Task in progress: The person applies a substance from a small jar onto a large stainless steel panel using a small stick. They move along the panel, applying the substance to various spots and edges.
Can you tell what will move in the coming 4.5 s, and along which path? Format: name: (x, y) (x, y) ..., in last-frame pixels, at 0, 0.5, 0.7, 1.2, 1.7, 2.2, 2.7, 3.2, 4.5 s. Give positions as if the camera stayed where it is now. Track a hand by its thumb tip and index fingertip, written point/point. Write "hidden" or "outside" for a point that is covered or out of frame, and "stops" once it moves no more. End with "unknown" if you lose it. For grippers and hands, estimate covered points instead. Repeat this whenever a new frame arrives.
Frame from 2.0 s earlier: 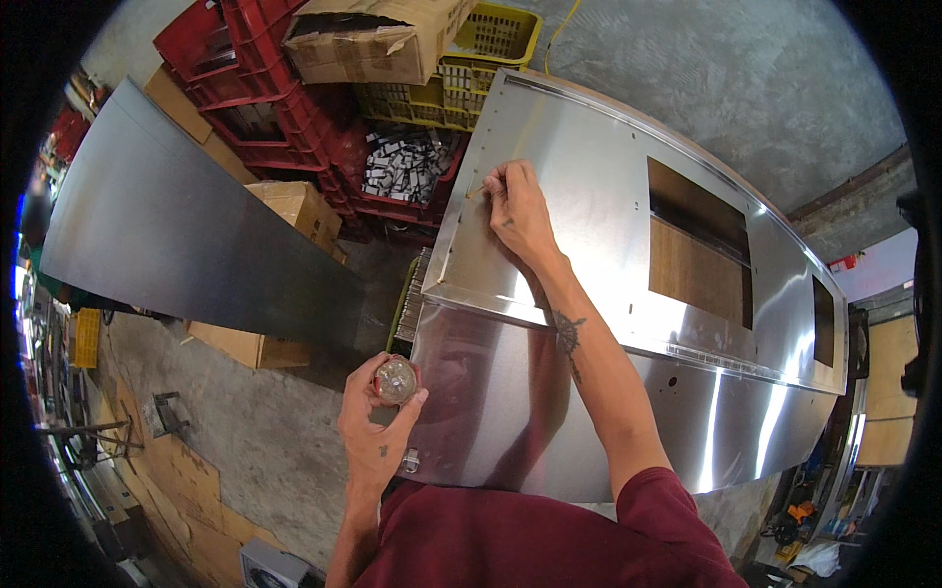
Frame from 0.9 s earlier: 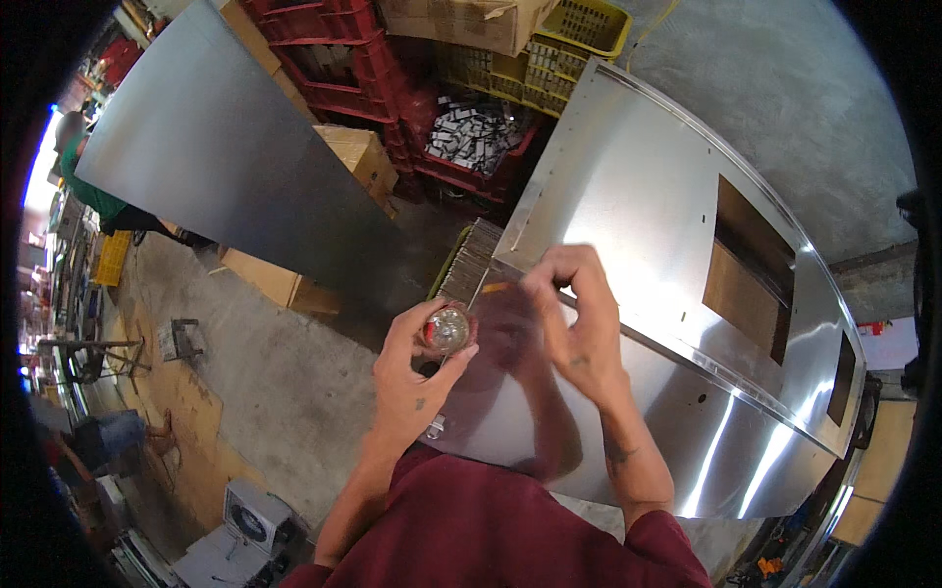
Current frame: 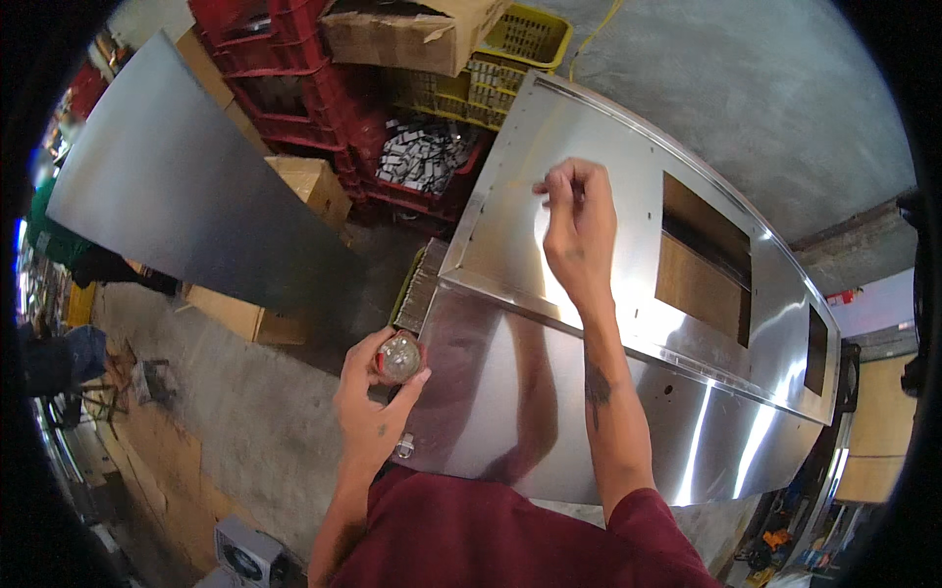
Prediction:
small round glass jar: (397, 359) (375, 358) (377, 356) (382, 356) (382, 356) (385, 358) (386, 357) (399, 345) (380, 352)
thin wooden stick: (525, 185) (511, 167) (509, 164) (509, 160) (509, 161) (508, 162) (514, 160) (438, 313) (526, 142)
left hand: (419, 376)/(384, 331) (399, 373)/(365, 335) (401, 370)/(365, 331) (403, 372)/(366, 331) (405, 373)/(369, 331) (407, 372)/(370, 332) (407, 372)/(371, 331) (422, 363)/(389, 318) (400, 366)/(365, 327)
right hand: (552, 178)/(551, 180) (529, 149)/(535, 153) (526, 150)/(532, 152) (521, 152)/(529, 152) (520, 152)/(528, 152) (519, 152)/(526, 151) (529, 148)/(535, 149) (465, 307)/(470, 297) (546, 133)/(549, 139)

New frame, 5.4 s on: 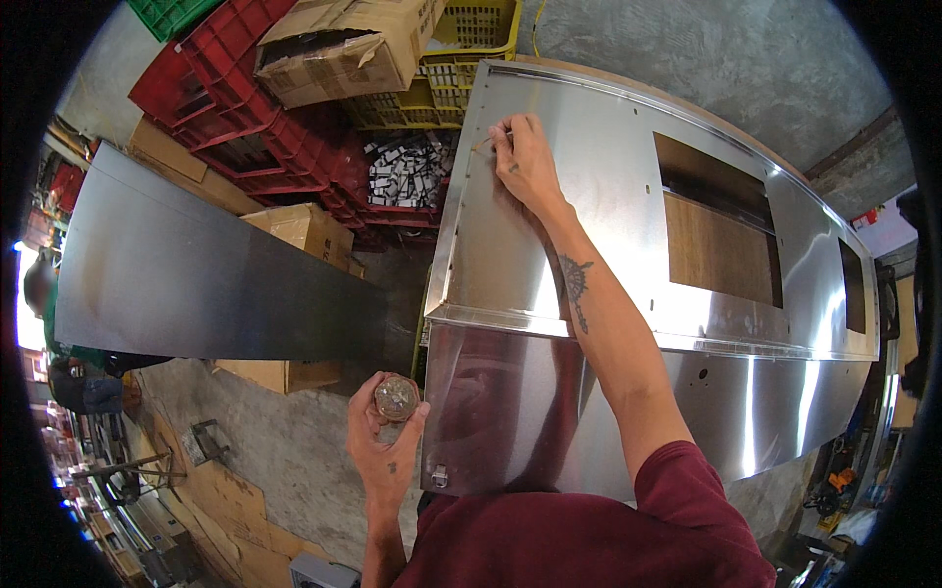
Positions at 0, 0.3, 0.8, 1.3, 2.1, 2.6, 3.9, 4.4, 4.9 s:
thin wooden stick: (484, 141) (484, 141) (483, 141) (483, 143) (492, 190) (417, 393) (494, 121) stops
right hand: (494, 130)/(501, 131) (493, 129)/(501, 130) (493, 131)/(501, 131) (493, 131)/(502, 130) (511, 181)/(517, 183) (432, 396)/(432, 381) (503, 110)/(513, 112) stops

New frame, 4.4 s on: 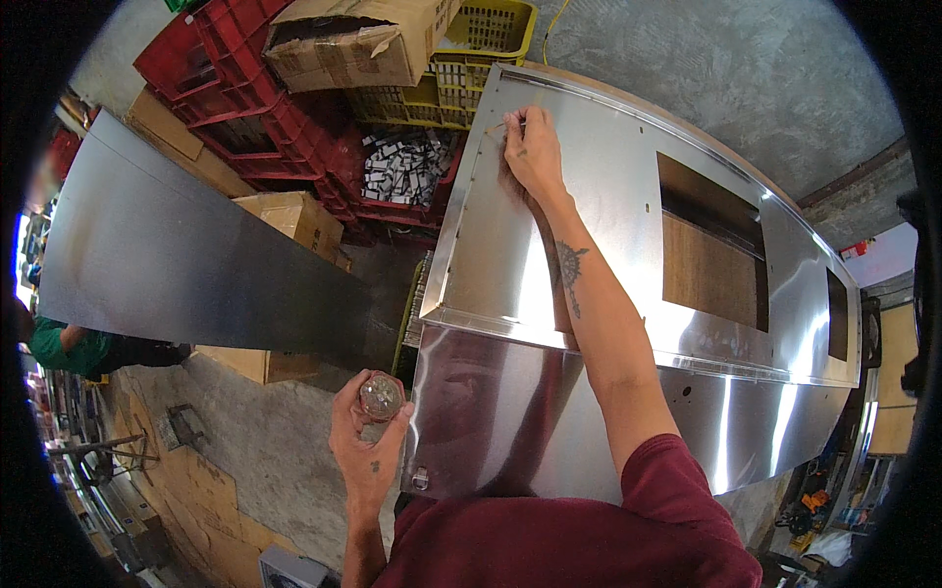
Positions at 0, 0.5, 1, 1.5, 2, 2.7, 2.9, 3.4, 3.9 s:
thin wooden stick: (497, 126) (497, 126) (497, 126) (496, 127) (497, 126) (482, 201) (406, 388) (401, 396) (511, 153)
right hand: (507, 117)/(517, 119) (508, 118)/(517, 118) (507, 118)/(516, 118) (508, 118)/(517, 118) (507, 119)/(516, 119) (501, 184)/(504, 183) (424, 389)/(423, 373) (415, 400)/(418, 385) (534, 142)/(536, 143)

